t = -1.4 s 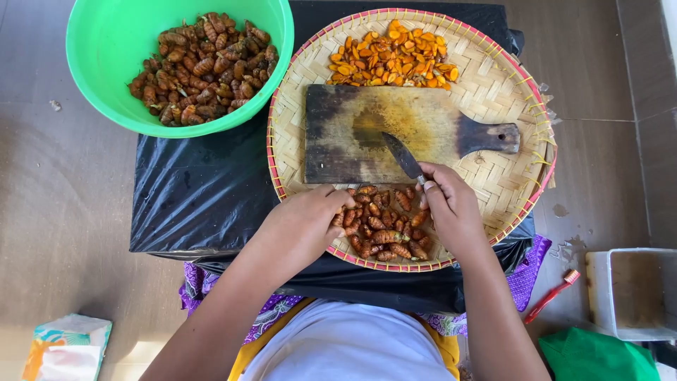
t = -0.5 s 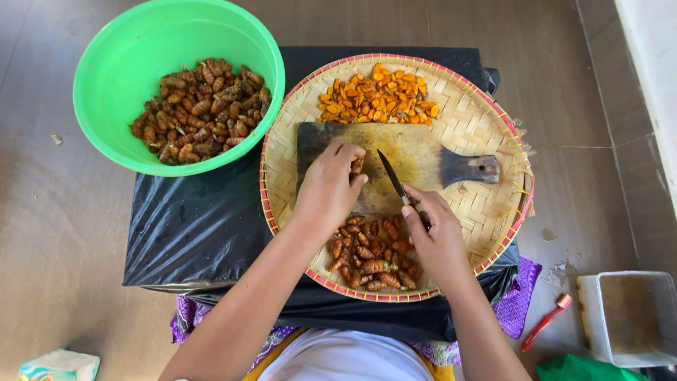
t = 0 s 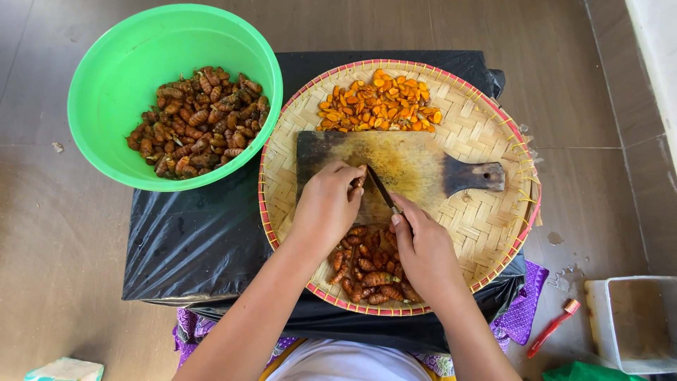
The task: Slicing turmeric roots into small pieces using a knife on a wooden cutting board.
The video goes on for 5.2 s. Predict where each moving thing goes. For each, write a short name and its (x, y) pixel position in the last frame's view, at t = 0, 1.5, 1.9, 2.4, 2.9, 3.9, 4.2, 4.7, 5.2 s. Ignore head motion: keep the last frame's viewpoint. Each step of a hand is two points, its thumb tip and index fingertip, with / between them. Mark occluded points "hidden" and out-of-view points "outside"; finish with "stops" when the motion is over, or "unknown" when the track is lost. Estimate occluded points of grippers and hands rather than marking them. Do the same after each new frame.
small dark-bladed knife: (388, 200) (367, 184) (369, 194) (366, 182) (367, 190) (362, 181) (368, 191) (364, 179) (367, 188)
right hand: (400, 214)/(393, 192) (380, 223)/(371, 184) (384, 247)/(374, 199) (380, 225)/(372, 181) (376, 241)/(376, 194) (378, 224)/(368, 179) (374, 231)/(365, 198) (377, 225)/(370, 179) (376, 240)/(376, 192)

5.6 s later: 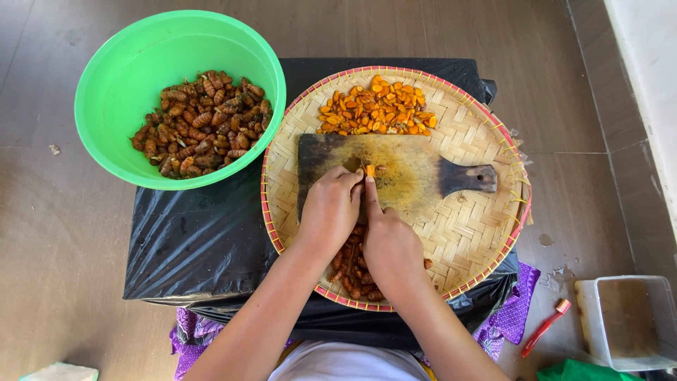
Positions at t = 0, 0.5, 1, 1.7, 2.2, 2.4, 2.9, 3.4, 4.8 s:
small dark-bladed knife: (366, 180) (373, 186) (365, 177) (373, 193) (379, 192) (374, 187) (369, 179) (373, 193) (370, 186)
right hand: (379, 226)/(372, 180) (386, 234)/(378, 188) (378, 219)/(372, 177) (386, 225)/(378, 189) (391, 223)/(384, 187) (386, 225)/(378, 185) stops

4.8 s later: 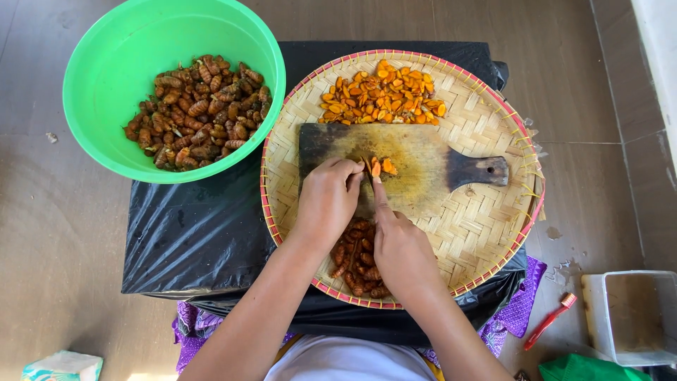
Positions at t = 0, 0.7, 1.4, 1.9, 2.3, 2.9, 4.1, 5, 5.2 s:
small dark-bladed knife: (372, 182) (380, 188) (375, 182) (371, 175) (380, 193) (375, 183) (380, 195) (373, 183) (372, 180)
right hand: (385, 225)/(377, 180) (394, 229)/(385, 185) (385, 224)/(380, 184) (383, 212)/(377, 172) (391, 240)/(390, 194) (384, 236)/(384, 187) (396, 227)/(385, 191) (388, 229)/(379, 184) (386, 217)/(377, 180)

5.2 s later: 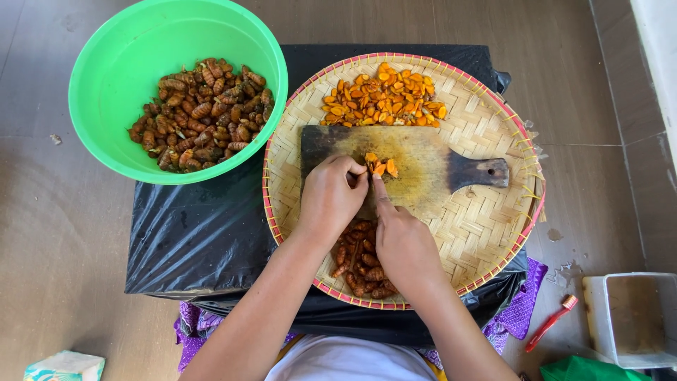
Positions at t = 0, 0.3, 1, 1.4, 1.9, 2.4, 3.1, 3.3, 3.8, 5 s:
small dark-bladed knife: (372, 180) (380, 193) (374, 185) (371, 182) (379, 194) (376, 189) (381, 197) (378, 195) stops
right hand: (387, 217)/(378, 180) (396, 234)/(386, 192) (389, 232)/(380, 187) (383, 223)/(374, 180) (394, 230)/(385, 189) (392, 233)/(382, 186) (398, 233)/(388, 193) (396, 235)/(384, 188) (393, 231)/(383, 186) (393, 229)/(381, 187)

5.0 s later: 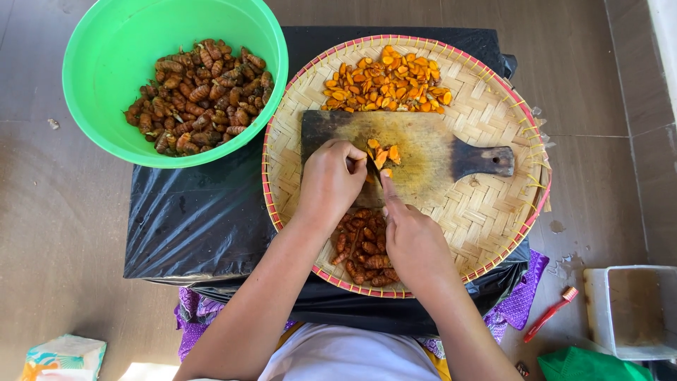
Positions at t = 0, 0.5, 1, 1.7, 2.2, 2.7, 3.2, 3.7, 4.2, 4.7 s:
small dark-bladed knife: (379, 178) (382, 177) (374, 173) (385, 186) (393, 184) (406, 201) (404, 201) (399, 214) (394, 217) (391, 217)
orange turmeric slice: (369, 178) (369, 178) (369, 178) hidden hidden (375, 179) (366, 162) stops
left hand: (359, 163)/(358, 161) (357, 160)/(358, 157) (356, 160)/(357, 155) (365, 160)/(355, 146) (354, 160)/(359, 153) (350, 186)/(365, 176) (350, 194)/(363, 167) (337, 237)/(341, 225) (334, 237)/(341, 226) (336, 239)/(348, 233)
right hand: (395, 216)/(384, 174) (398, 217)/(388, 173) (389, 207)/(379, 172) (400, 221)/(385, 189) (415, 209)/(399, 186) (427, 216)/(413, 196) (421, 218)/(410, 198) (418, 224)/(407, 212) (409, 225)/(399, 215) (405, 223)/(395, 213)

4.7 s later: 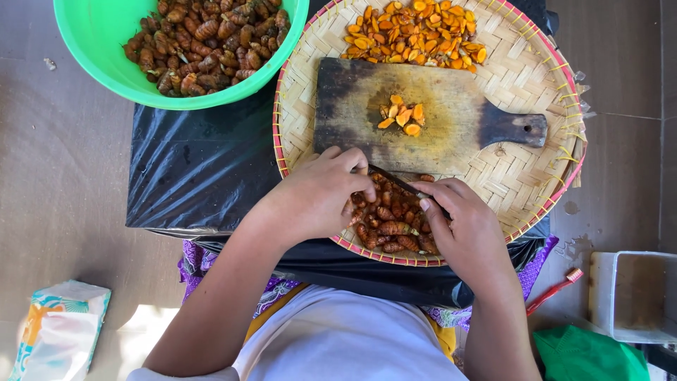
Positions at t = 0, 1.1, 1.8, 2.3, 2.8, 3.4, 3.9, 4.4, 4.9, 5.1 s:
small dark-bladed knife: (410, 189) (423, 154) (412, 152) (408, 150) (405, 150) (409, 147) (406, 147) (401, 141) (404, 149) (401, 147)
left hand: (347, 209)/(360, 204) (373, 140)/(379, 130) (381, 141)/(387, 130) (378, 143)/(386, 129) (380, 141)/(383, 132) (383, 135)/(380, 118) (378, 133)/(384, 122) (379, 136)/(379, 124) (380, 137)/(383, 128) (382, 135)/(385, 125)
right hand: (426, 198)/(415, 186) (436, 174)/(428, 145) (425, 188)/(417, 153) (421, 199)/(411, 155) (417, 185)/(404, 174) (419, 181)/(414, 145) (419, 182)/(411, 151) (411, 173)/(405, 144) (415, 186)/(406, 161) (412, 191)/(403, 151)

